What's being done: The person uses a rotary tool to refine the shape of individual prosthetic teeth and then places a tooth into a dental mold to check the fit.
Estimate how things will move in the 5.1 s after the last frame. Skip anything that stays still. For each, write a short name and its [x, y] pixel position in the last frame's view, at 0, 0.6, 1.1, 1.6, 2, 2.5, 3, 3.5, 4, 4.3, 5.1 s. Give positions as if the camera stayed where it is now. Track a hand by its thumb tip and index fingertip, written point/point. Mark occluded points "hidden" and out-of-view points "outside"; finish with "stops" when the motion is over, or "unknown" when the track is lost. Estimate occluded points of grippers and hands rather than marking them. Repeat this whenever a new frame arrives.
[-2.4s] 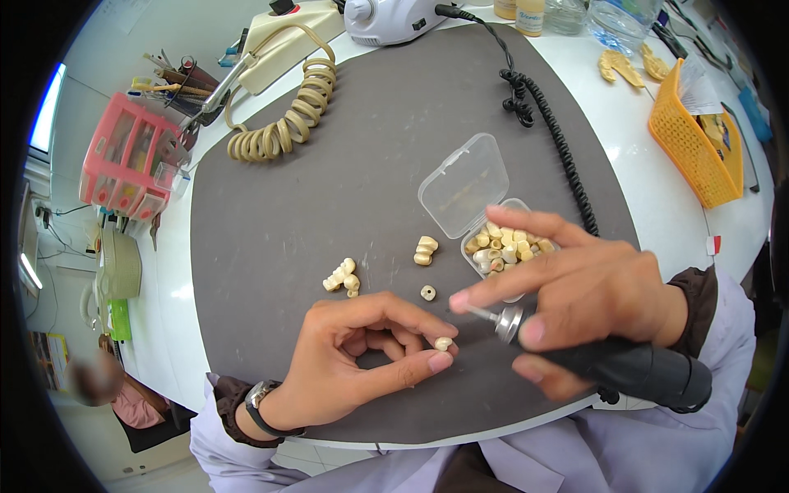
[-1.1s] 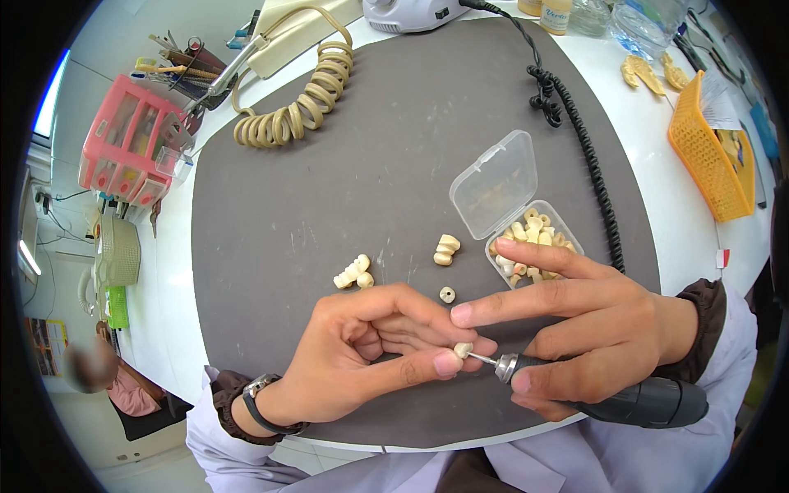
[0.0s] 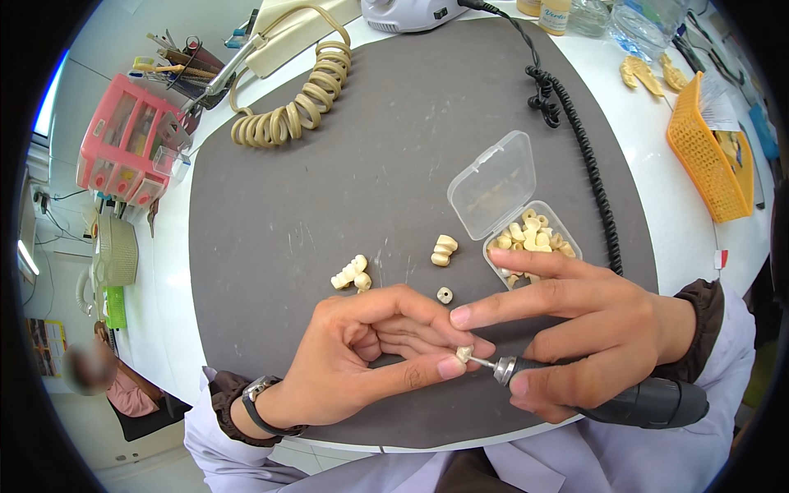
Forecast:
black rotary handpiece: [610, 396] [611, 399] [611, 396] [619, 368] [626, 364] [616, 379] [606, 400] [604, 403] stops
small ivory prosthetic tooth: [464, 354] [465, 359] [466, 360] [449, 320] [442, 326] [447, 336] [464, 352] [463, 344] [452, 347] [452, 346] hidden
left hand: [452, 370]/[462, 333] [452, 373]/[462, 337] [452, 373]/[462, 342] [439, 323]/[441, 312] [432, 326]/[449, 314] [450, 354]/[453, 325] [456, 371]/[456, 342] [455, 361]/[464, 326] [444, 358]/[439, 322] [446, 360]/[440, 325] [445, 349]/[454, 312]
right hand: [516, 382]/[520, 387] [515, 383]/[523, 389] [516, 386]/[522, 390] [529, 356]/[538, 348] [534, 341]/[566, 330] [525, 359]/[535, 356] [516, 386]/[517, 386] [510, 383]/[512, 387] [508, 389]/[512, 390] [507, 386]/[511, 388] [505, 390]/[503, 392]

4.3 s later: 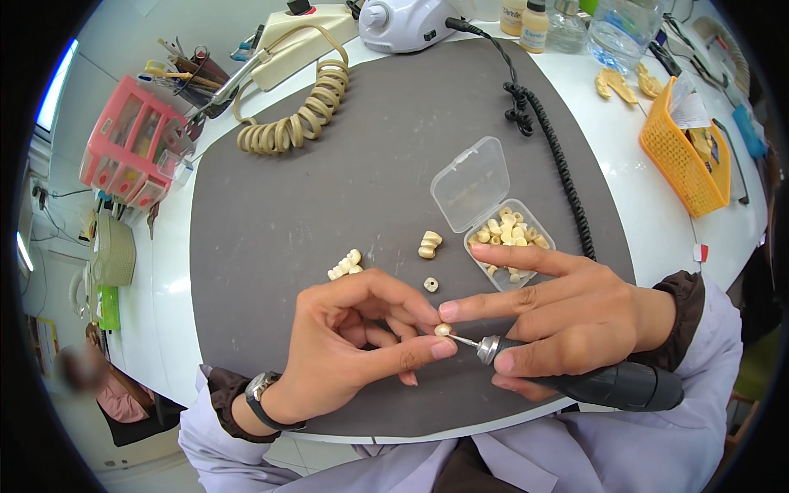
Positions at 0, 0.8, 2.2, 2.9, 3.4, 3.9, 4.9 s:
left hand: [437, 343]/[431, 311] [436, 334]/[443, 301] [439, 352]/[442, 324] [440, 351]/[443, 324] [441, 353]/[445, 323] [439, 355]/[441, 331] [441, 357]/[442, 333]
right hand: [495, 369]/[499, 364] [494, 372]/[491, 366] [491, 369]/[505, 367] [489, 372]/[498, 366] [499, 365]/[513, 353] [495, 371]/[510, 357] [496, 375]/[510, 362]

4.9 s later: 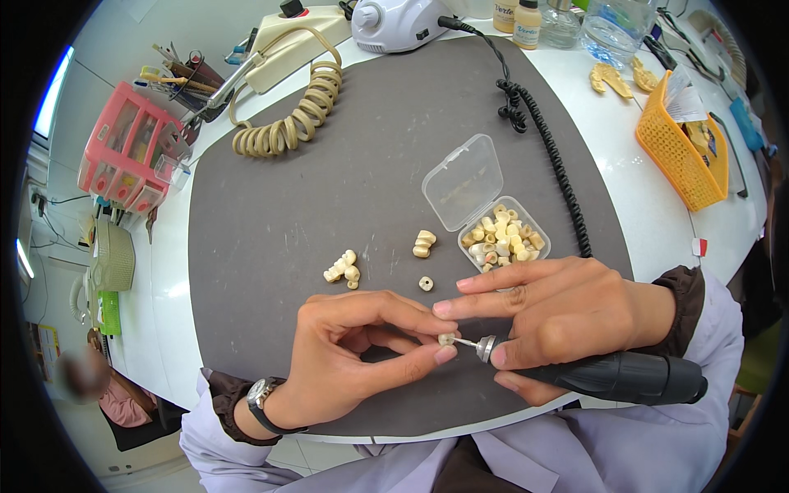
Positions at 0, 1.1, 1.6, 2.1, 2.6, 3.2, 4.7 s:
black rotary handpiece: [594, 373] [596, 374] [596, 375] [596, 375] [595, 376] [596, 374] [635, 262]
right hand: [493, 374]/[506, 361] [493, 368]/[509, 357] [498, 373]/[511, 361] [495, 371]/[511, 359] [498, 372]/[507, 363] [492, 371]/[508, 356] [548, 187]/[563, 165]

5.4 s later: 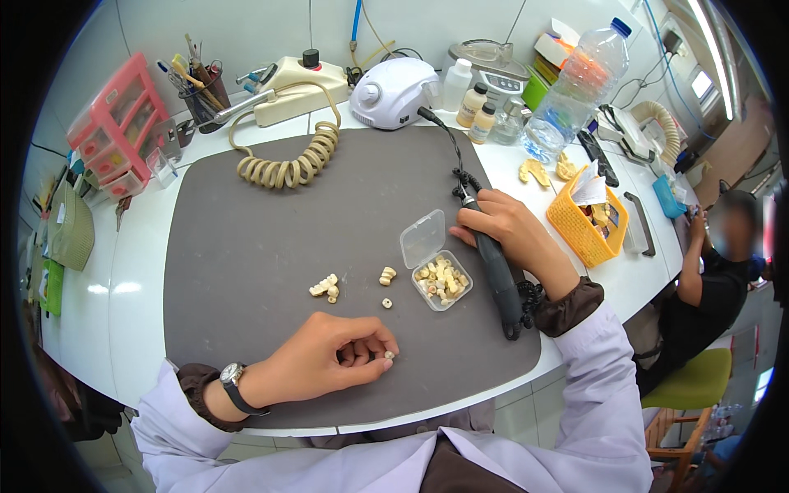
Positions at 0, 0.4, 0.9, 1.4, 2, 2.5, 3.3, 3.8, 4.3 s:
small ivory prosthetic tooth: [390, 355] [394, 357] [399, 364] [396, 346] [398, 349] [380, 347] [352, 342] hidden hidden
yellow dental arch mold: hidden hidden hidden hidden hidden hidden [636, 197] [378, 364] [379, 355]
left hand: [389, 366]/[388, 356] [392, 368]/[392, 358] [397, 376]/[404, 366] [400, 357]/[402, 346] [399, 362]/[397, 352] [389, 366]/[387, 364] [351, 353]/[348, 339] [344, 357]/[340, 336] [363, 367]/[342, 350]
right hand: [459, 232]/[471, 228] [480, 230]/[463, 222] [510, 235]/[476, 226] [508, 455]/[480, 384] [492, 400]/[448, 347] [607, 209]/[614, 201] [630, 206]/[644, 191] [403, 360]/[383, 326] [404, 356]/[392, 326]

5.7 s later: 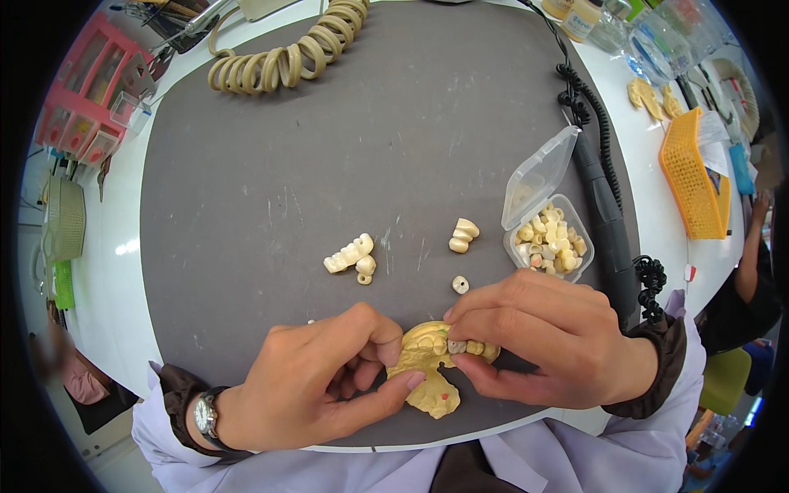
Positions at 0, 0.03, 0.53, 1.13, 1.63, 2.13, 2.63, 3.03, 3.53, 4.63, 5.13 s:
yellow dental arch mold: [432, 364] [432, 363] [431, 363] [436, 374] [437, 375] [435, 375] [435, 374] [435, 375] [438, 387] [433, 400] [435, 401]
left hand: [413, 384]/[379, 362] [413, 384]/[380, 362] [413, 382]/[397, 345] [418, 395]/[412, 350] [408, 396]/[428, 344] [408, 396]/[426, 336] [412, 398]/[430, 343] [414, 399]/[429, 342] [422, 432]/[419, 335] [416, 451]/[419, 355] [416, 448]/[422, 357]
right hand: [467, 352]/[474, 337] [467, 352]/[474, 337] [470, 355]/[465, 331] [473, 356]/[469, 331] [473, 362]/[467, 333] [473, 365]/[470, 333] [472, 358]/[466, 330] [475, 360]/[470, 332] [471, 366]/[468, 337] [472, 378]/[457, 350] [473, 375]/[461, 352]

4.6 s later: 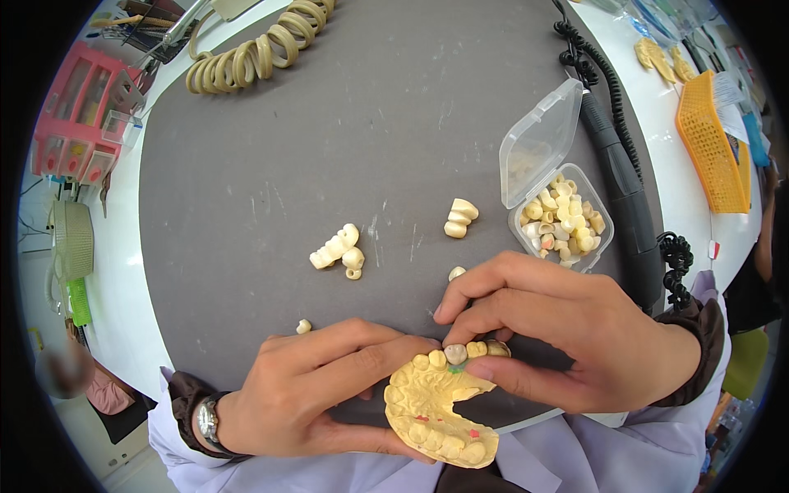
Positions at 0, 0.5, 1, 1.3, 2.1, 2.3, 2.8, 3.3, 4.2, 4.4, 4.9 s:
yellow dental arch mold: [438, 401] [440, 401] [443, 403] [441, 404] [442, 403] [443, 403] [442, 403] [442, 403] [440, 381] [440, 376] [434, 381]
left hand: [423, 451]/[423, 351] [423, 448]/[426, 354] [427, 449]/[426, 353] [426, 446]/[428, 355] [427, 450]/[426, 356] [427, 449]/[426, 355] [424, 450]/[426, 353] [424, 450]/[422, 353] [411, 417]/[433, 332] [407, 406]/[433, 329] [417, 410]/[426, 338]
right hand: [479, 377]/[461, 347] [480, 374]/[465, 349] [480, 375]/[471, 349] [479, 372]/[471, 347] [483, 371]/[471, 345] [482, 373]/[470, 347] [489, 358]/[467, 337] [495, 355]/[470, 349] [479, 377]/[448, 314] [477, 367]/[446, 313] [476, 363]/[443, 324]

